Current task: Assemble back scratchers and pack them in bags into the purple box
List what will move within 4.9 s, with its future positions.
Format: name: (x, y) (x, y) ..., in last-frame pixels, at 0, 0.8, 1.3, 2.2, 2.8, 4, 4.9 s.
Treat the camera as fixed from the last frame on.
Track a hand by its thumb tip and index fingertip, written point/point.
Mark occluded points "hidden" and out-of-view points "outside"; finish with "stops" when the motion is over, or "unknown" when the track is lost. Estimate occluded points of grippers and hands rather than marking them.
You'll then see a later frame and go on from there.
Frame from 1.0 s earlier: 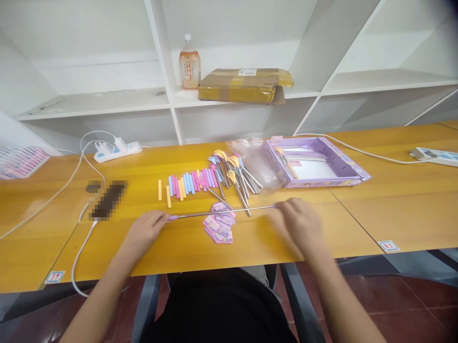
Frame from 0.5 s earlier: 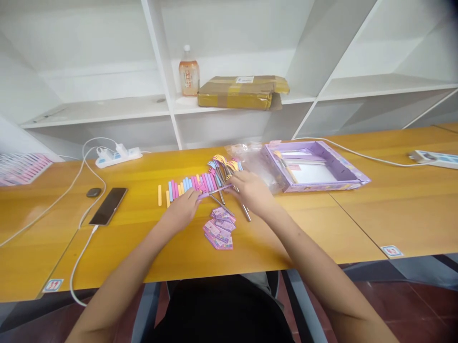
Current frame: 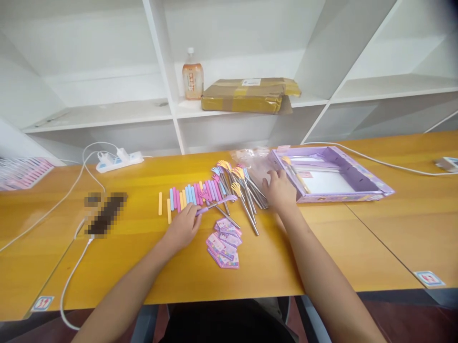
purple back scratcher: (213, 206) (214, 207) (204, 197) (229, 195) (208, 209) (189, 203) (195, 203)
clear plastic bag: hidden (282, 178) (245, 149) (182, 183) (156, 188) (161, 188) (190, 196)
left hand: (199, 213)/(202, 212) (202, 215)/(203, 216) (200, 212)/(203, 213) (207, 218)/(206, 222) (169, 191)/(173, 193) (185, 199)/(187, 199) (209, 218)/(210, 216)
right hand: (264, 178)/(269, 174) (292, 178)/(294, 177) (255, 176)/(255, 176) (230, 193)/(226, 197) (218, 215)/(216, 212) (211, 224)/(214, 217) (213, 229)/(212, 225)

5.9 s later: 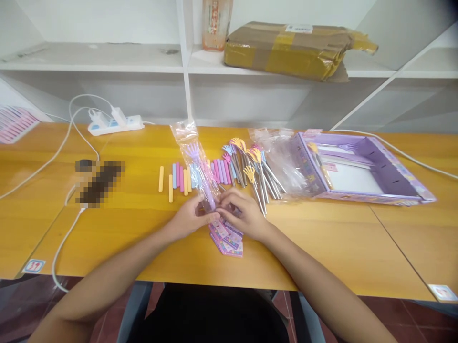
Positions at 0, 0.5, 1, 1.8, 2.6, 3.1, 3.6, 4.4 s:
purple back scratcher: (203, 181) (204, 182) (206, 184) (210, 253) (210, 275) (210, 277) (208, 279) (213, 277)
clear plastic bag: (197, 168) (198, 171) (201, 176) (213, 257) (211, 273) (211, 275) (210, 275) (214, 276)
pink and purple label card: hidden hidden hidden (236, 222) (232, 212) (233, 213) (221, 221) (222, 210)
left hand: (218, 212)/(218, 203) (219, 212)/(219, 202) (220, 215)/(222, 209) (205, 192)/(202, 203) (214, 203)/(209, 218) (217, 207)/(212, 219) (215, 204)/(208, 218) (223, 222)/(225, 212)
right hand: (218, 211)/(222, 211) (218, 209)/(225, 210) (219, 209)/(224, 217) (223, 211)/(228, 214) (231, 219)/(231, 208) (230, 219)/(236, 210) (226, 221)/(230, 215) (227, 207)/(226, 204)

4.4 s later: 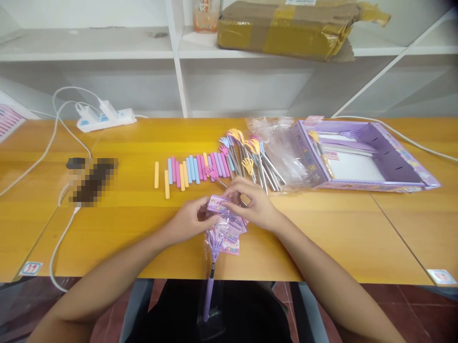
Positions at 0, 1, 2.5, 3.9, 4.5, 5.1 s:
clear plastic bag: (213, 272) (213, 272) (216, 273) hidden (339, 146) (348, 143)
left hand: (221, 218)/(222, 207) (221, 219)/(221, 199) (220, 216)/(221, 197) (194, 184)/(201, 178) (185, 177)/(188, 175) (154, 178)/(150, 175)
right hand: (224, 202)/(223, 199) (223, 203)/(225, 203) (220, 219)/(216, 210) unknown

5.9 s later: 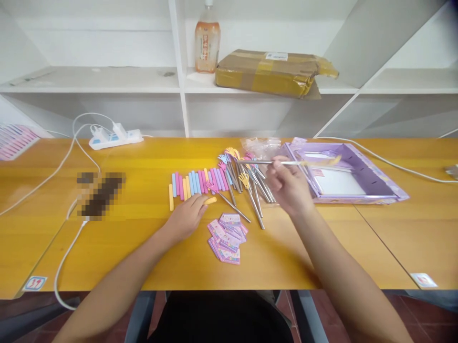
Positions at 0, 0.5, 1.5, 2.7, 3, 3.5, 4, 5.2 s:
yellow handle grip: (208, 202) (209, 205) (210, 207) (215, 214) stops
telescopic metal rod with yellow claw: (288, 163) (255, 191) (253, 191) (256, 196) (252, 199) (253, 204) (250, 205) (245, 208)
left hand: (205, 205)/(209, 200) (207, 208)/(210, 203) (207, 211)/(211, 204) (214, 219)/(219, 210) (218, 219)/(222, 216) stops
right hand: (271, 164)/(271, 167) (253, 186)/(253, 195) (246, 190)/(242, 195) (241, 198)/(233, 209) (235, 202)/(225, 214) (266, 184)/(235, 193) (267, 184)/(233, 191) (257, 191)/(227, 199)

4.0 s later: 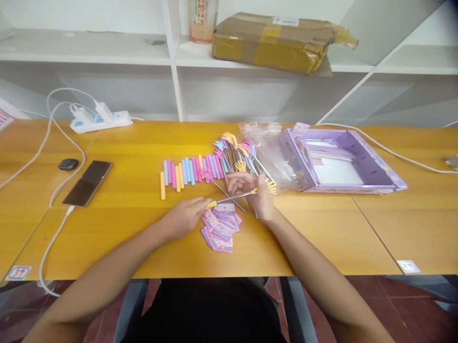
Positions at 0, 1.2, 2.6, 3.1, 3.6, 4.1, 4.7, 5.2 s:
yellow handle grip: (208, 206) (208, 207) (209, 208) (210, 208) (211, 209) (202, 205) (170, 205) (126, 209)
telescopic metal rod with yellow claw: (245, 194) (239, 198) (238, 201) (237, 201) (239, 200) (229, 197) (230, 201) (240, 204)
left hand: (208, 209)/(214, 207) (207, 210)/(213, 207) (203, 211)/(211, 213) (206, 212)/(212, 214) (210, 211)/(214, 208) (208, 208)/(205, 208) (167, 209)/(170, 202) (127, 212)/(128, 208)
right hand: (263, 172)/(227, 179) (252, 179)/(220, 188) (245, 183)/(216, 197) (241, 186)/(215, 202) (243, 189)/(217, 184) (245, 185)/(234, 185) (279, 200)/(272, 202) (337, 199)/(334, 202)

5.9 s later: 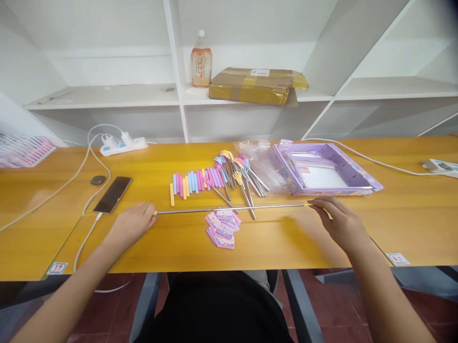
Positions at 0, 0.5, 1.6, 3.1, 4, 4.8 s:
yellow handle grip: (151, 213) hidden (135, 199) hidden (173, 213) (140, 213)
telescopic metal rod with yellow claw: (233, 209) (220, 215) (226, 199) (219, 209) (216, 211) (228, 213)
right hand: (311, 207)/(307, 205) (246, 213)/(239, 214) (312, 205)/(296, 197) (233, 208)/(230, 212) (268, 210)/(262, 212) (313, 213)/(310, 212)

